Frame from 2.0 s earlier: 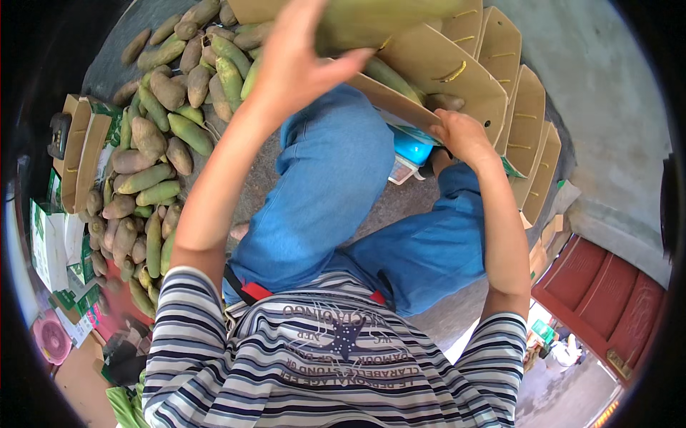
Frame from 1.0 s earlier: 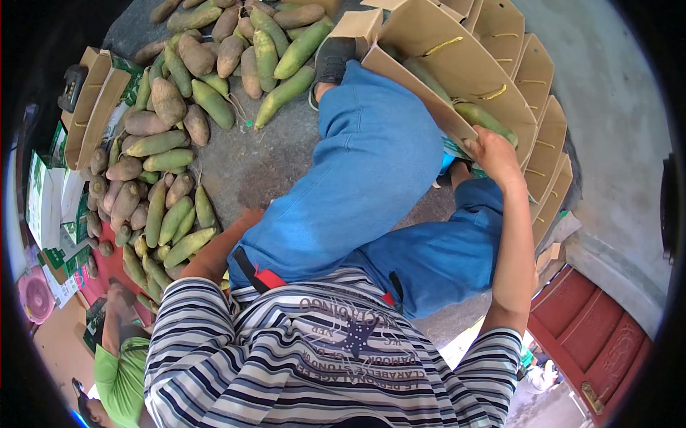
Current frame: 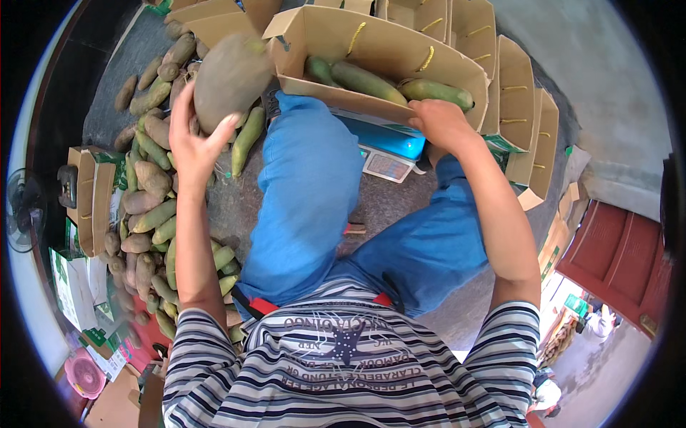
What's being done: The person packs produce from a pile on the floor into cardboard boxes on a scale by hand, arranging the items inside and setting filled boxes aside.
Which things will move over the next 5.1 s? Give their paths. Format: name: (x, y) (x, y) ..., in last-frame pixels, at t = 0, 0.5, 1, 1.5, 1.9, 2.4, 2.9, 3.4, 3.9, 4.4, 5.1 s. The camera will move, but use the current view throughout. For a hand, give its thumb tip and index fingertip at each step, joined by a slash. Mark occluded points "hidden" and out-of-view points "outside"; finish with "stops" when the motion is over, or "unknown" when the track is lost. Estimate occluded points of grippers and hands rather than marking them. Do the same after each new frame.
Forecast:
green radish: (437, 93) (437, 93) (417, 90) (426, 92) (403, 81) (395, 75) stops
large brown radish: (230, 80) (386, 73) (355, 75) (338, 76) (342, 76) (306, 69) stops
left hand: (236, 114)/(201, 81) (359, 88)/(366, 49) (379, 83)/(374, 62) (329, 64)/(321, 46) (330, 71)/(307, 63) (321, 62)/(308, 56) (334, 57)/(330, 40) (358, 87)/(357, 68) (356, 98)/(358, 85) stops
right hand: (412, 123)/(417, 116) (406, 119)/(410, 109) (413, 86)/(422, 87) (445, 99)/(448, 86) (401, 62)/(416, 51) (418, 100)/(424, 86) (419, 105)/(429, 97) (416, 107)/(425, 101) (482, 128)/(491, 141) (502, 174)/(485, 166) (446, 65)/(449, 58)

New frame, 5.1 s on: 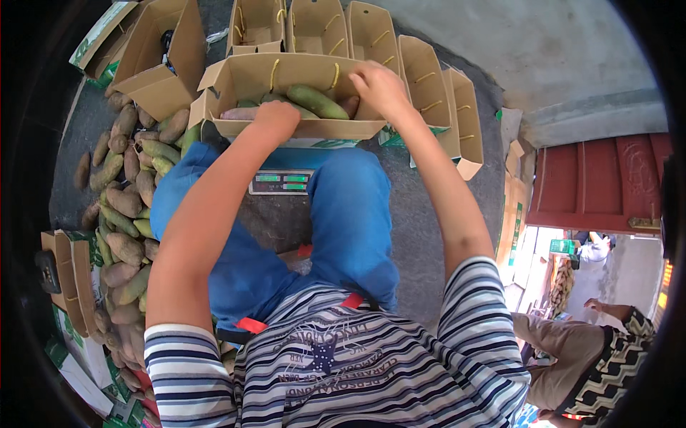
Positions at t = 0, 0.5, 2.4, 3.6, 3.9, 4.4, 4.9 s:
cardboard box with yellow handles: (295, 96) (302, 102) (446, 309) (447, 303) stops
cardboard box with yellow handles: (461, 123) (461, 123) (461, 123) (462, 201) (464, 210) (498, 182) (380, 76)
left hand: (284, 126)/(284, 121) (280, 138)/(280, 133) (325, 139)/(322, 134) (332, 161)/(330, 151) (324, 159)/(322, 146) (323, 164)/(321, 149) (327, 172)/(323, 159)
right hand: (352, 78)/(354, 72) (315, 82)/(320, 74) (482, 282)/(485, 280) (426, 232)/(434, 230) (450, 232)/(453, 233) (512, 244)/(506, 230) (456, 126)/(454, 117)

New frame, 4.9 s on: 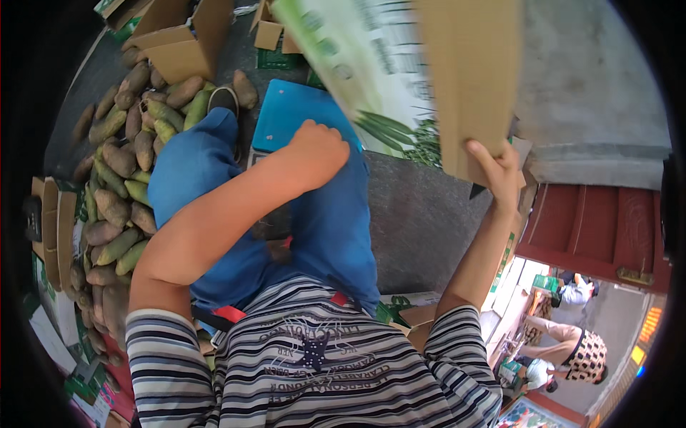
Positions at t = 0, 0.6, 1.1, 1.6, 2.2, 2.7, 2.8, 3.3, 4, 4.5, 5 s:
cardboard box with yellow handles: (418, 80) (294, 94) (288, 95) (293, 84) (310, 99) (299, 98) (297, 95) (306, 100) (317, 99) (309, 93) (306, 93)
small brown radish: hidden hidden hidden hidden hidden (157, 313) (157, 312) (138, 244) (306, 104) stops
left hand: (330, 168)/(328, 154) (335, 158)/(335, 153) (344, 145)/(347, 133) (353, 115)/(358, 97) (159, 309)/(145, 312) (169, 318)/(152, 323) (169, 315)/(152, 322) (150, 241)/(135, 241) (200, 173)/(186, 159) (188, 293)/(172, 279) (169, 282)/(159, 264)
right hand: (471, 147)/(471, 137) (370, 135)/(369, 119) (374, 127)/(371, 125) (373, 127)/(374, 112) (354, 137)/(354, 123) (348, 135)/(350, 126) (344, 135)/(346, 125) (343, 138)/(347, 127) (341, 141)/(343, 133) (345, 139)/(349, 131) (348, 138)/(352, 130)

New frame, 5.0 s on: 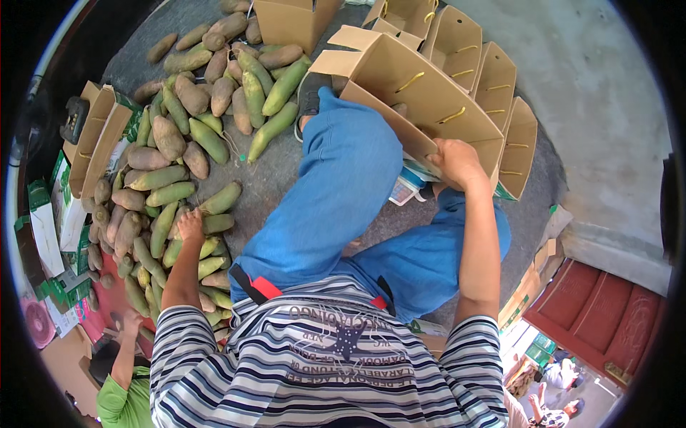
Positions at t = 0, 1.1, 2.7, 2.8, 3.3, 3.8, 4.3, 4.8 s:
cardboard box with yellow handles: (420, 105) (433, 119) (419, 106) (419, 107) (430, 115) (425, 112) stops
green radish: (210, 224) (390, 71) (400, 92) stops
green radish: (202, 248) hidden (207, 208) (210, 197) (405, 69) (424, 111) stops
left hand: (198, 231)/(195, 211) (367, 99)/(359, 55) (213, 204)/(200, 193) (211, 191)/(197, 182) (376, 59)/(357, 26) (216, 270)/(210, 255) (213, 261)/(211, 254) (217, 232)/(210, 220)

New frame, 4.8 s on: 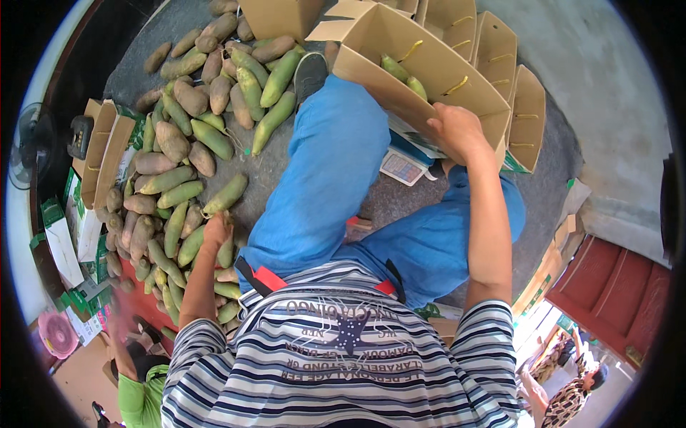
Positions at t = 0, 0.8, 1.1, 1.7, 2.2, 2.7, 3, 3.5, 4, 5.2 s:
long green radish: (223, 223) (399, 68) hidden hidden hidden hidden hidden hidden hidden hidden
green radish: (226, 248) (226, 248) (226, 248) (248, 208) (261, 212) (245, 149) (341, 43) (466, 105) stops
green radish: (225, 195) (225, 195) (225, 195) (225, 195) (225, 195) (225, 195) (225, 195) (225, 195) (227, 198) (237, 110)
left hand: (229, 226)/(221, 216) (325, 73)/(302, 43) (263, 187)/(253, 172) (248, 226)/(230, 215) (265, 233)/(250, 225) (244, 166)/(244, 163) (345, 70)/(332, 24) (258, 194)/(250, 180) (235, 208)/(222, 188) (241, 115)/(224, 103)
right hand: (432, 123)/(439, 117) (430, 122)/(438, 118) (434, 118)/(442, 111) (436, 119)/(445, 108) (435, 117)/(443, 105) (428, 121)/(437, 115) (427, 120)/(435, 115) (430, 120)/(438, 112) (435, 117)/(443, 103) (424, 122)/(434, 115)

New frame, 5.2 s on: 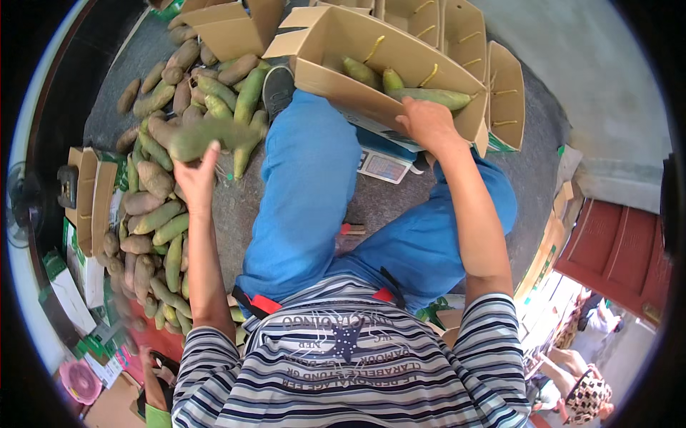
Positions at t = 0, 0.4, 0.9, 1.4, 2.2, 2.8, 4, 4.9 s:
cardboard box with yellow handles: (386, 80) (393, 81) (398, 82) (407, 88) (406, 104) (386, 92) (397, 72) (397, 88)
green radish: (212, 137) (364, 71) stops
brownish-green radish: hidden hidden hidden hidden hidden hidden (248, 287) (331, 34)
left hand: (214, 145)/(197, 135) (326, 104)/(301, 71) (318, 135)/(301, 108) (293, 128)/(278, 103) (278, 126)/(259, 106) (287, 130)/(268, 107) (252, 296)/(241, 285) (316, 66)/(299, 15)
right hand: (401, 120)/(410, 112) (397, 124)/(406, 115) (393, 110)/(409, 104) (415, 90)/(426, 86) (468, 82)/(469, 77) (444, 86)/(447, 83) (421, 118)/(433, 96) (407, 124)/(420, 112)

